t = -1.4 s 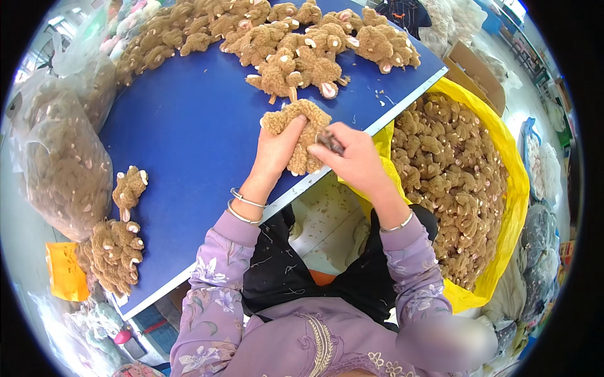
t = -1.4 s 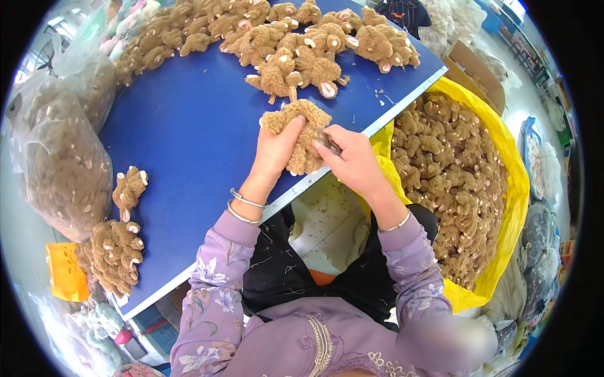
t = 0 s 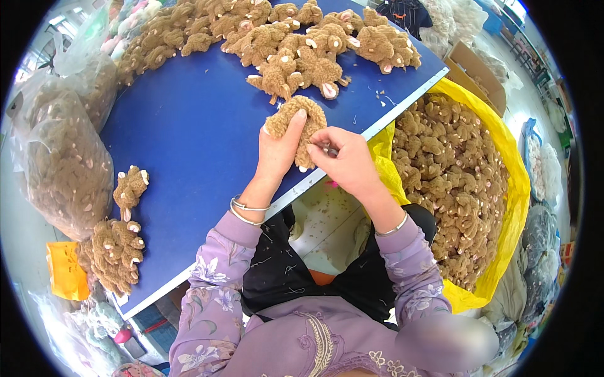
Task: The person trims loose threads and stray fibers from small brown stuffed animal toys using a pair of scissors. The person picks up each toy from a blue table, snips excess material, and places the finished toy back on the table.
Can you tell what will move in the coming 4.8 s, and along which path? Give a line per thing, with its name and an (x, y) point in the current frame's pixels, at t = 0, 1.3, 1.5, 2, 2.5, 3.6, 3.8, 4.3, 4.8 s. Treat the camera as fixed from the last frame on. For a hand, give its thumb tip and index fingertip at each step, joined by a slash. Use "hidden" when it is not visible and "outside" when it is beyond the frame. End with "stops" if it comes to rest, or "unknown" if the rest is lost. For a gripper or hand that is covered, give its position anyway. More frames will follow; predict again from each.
thread snips with pink ribbon: (330, 150) (339, 140) (341, 138) (339, 138) (357, 156) (380, 131) (375, 135) (378, 107) (387, 110)
brown plush toy: (299, 129) (319, 117) (321, 117) (324, 119) (326, 120) (349, 117) (339, 118) (340, 122) (327, 141)
left hand: (303, 113)/(306, 112) (313, 136)/(315, 114) (313, 138)/(315, 114) (320, 141)/(321, 117) (317, 143)/(321, 119) (323, 146)/(326, 112) (320, 135)/(315, 115) (328, 139)/(327, 127) (317, 130)/(320, 122)
right hand: (314, 147)/(316, 145) (346, 127)/(347, 137) (334, 145)/(345, 150) (333, 142)/(345, 148) (342, 130)/(343, 143) (371, 107)/(366, 115) (371, 106)/(362, 117) (354, 116)/(352, 107) (365, 106)/(363, 111)

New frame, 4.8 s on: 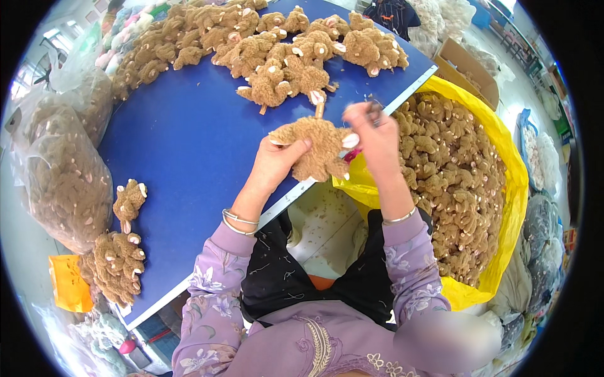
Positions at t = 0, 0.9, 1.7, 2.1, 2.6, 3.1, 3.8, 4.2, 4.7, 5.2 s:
thread snips with pink ribbon: (374, 113) (325, 146) (328, 139) (318, 151) (344, 124) (353, 115) (344, 122) (362, 115) (374, 112) (366, 120)
brown plush toy: (316, 147) (292, 127) (284, 122) (263, 104) hidden hidden hidden hidden hidden hidden
brown plush toy: (308, 77) (308, 77) (308, 77) (308, 77) (306, 72) (304, 95) (306, 131) (327, 149) (315, 123) (301, 125)
left hand: (306, 138)/(309, 129) (287, 121)/(294, 123) (268, 121)/(276, 116) (246, 100)/(253, 92) (312, 101)/(317, 81) (294, 112)/(300, 88) (291, 112)/(282, 104) (314, 147)/(317, 140) (298, 121)/(305, 113) (296, 119)/(302, 117)
right hand: (351, 111)/(350, 115) (312, 147)/(318, 140) (304, 149)/(314, 148) (297, 160)/(310, 153) (332, 120)/(327, 129) (339, 115)/(336, 117) (331, 126)/(329, 124) (345, 119)/(340, 122) (359, 109)/(352, 120) (346, 117)/(344, 125)

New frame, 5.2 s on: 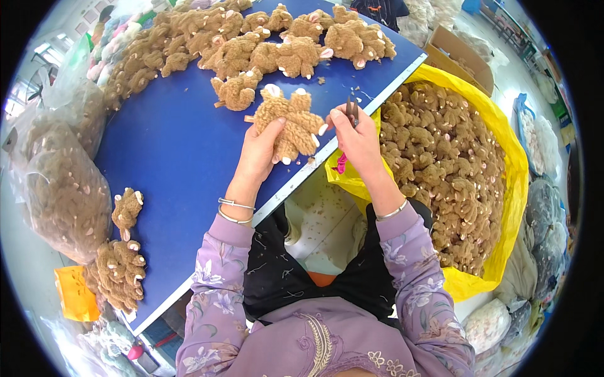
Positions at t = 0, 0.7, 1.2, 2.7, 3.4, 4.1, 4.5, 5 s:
thread snips with pink ribbon: (352, 114) (332, 133) (331, 134) (291, 186) (368, 112) (332, 136) (334, 129) (370, 116)
brown plush toy: (287, 123) (279, 122) (276, 123) (272, 120) (272, 127) (296, 130) (289, 116) (328, 98)
left hand: (282, 118)/(288, 115) (271, 120)/(273, 114) (271, 119)/(273, 110) (264, 109)/(263, 105) (261, 115)/(263, 105) (261, 107)/(271, 104) (269, 111)/(273, 111) (248, 102)/(247, 94)
right hand: (332, 112)/(330, 120) (311, 140)/(321, 136) (307, 138)/(319, 133) (284, 188)/(286, 181) (349, 115)/(348, 125) (310, 152)/(309, 145) (314, 138)/(315, 135) (361, 99)/(353, 105)

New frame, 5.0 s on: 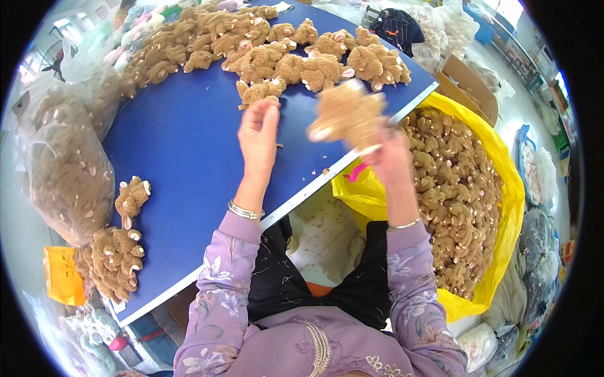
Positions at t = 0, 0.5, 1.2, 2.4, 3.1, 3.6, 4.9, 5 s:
thread snips with pink ribbon: (385, 137) (360, 136) (353, 131) (353, 142) (365, 133) (361, 133) (368, 125) (369, 125)
brown plush toy: (260, 92) (272, 100) (325, 147) (323, 131) (328, 144) (323, 148) (338, 162) (336, 159)
left hand: (274, 109)/(273, 101) (272, 116)/(261, 102) (323, 157)/(315, 134) (307, 136)/(312, 126) (318, 145)/(316, 133) (298, 131)/(302, 140) (327, 168)/(334, 159) (323, 161)/(330, 154)
right hand: (378, 120)/(371, 125) (345, 133)/(335, 136) (328, 145)/(331, 129) (334, 138)/(332, 138) (347, 134)/(344, 132) (344, 133)/(341, 134) (352, 124)/(350, 133) (353, 123)/(350, 132)

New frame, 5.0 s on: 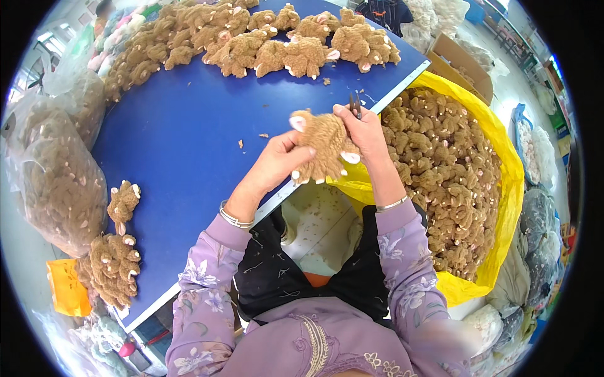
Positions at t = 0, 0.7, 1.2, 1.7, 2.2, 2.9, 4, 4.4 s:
thread snips with pink ribbon: (355, 107) (344, 120) (321, 140) (335, 127) (304, 160) (426, 103) (341, 120) (358, 111)
brown plush toy: (322, 146) (293, 112) (273, 115) (267, 111) (274, 117) (478, 68) hidden hidden
brown plush toy: (306, 57) (306, 57) (306, 57) (306, 57) (306, 57) (306, 57) (301, 131) (278, 129)
left hand: (309, 149)/(316, 141) (304, 137)/(292, 117) (274, 114)/(281, 117) (279, 114)/(278, 107) (269, 113)/(274, 107) (293, 106)/(295, 102) (290, 133)/(282, 118) (270, 130)/(273, 117)
right hand: (338, 107)/(336, 116) (323, 121)/(326, 120) (303, 139)/(311, 134) (311, 125)/(317, 127) (291, 155)/(298, 150) (429, 85)/(405, 74) (317, 130)/(313, 109) (335, 111)/(334, 114)

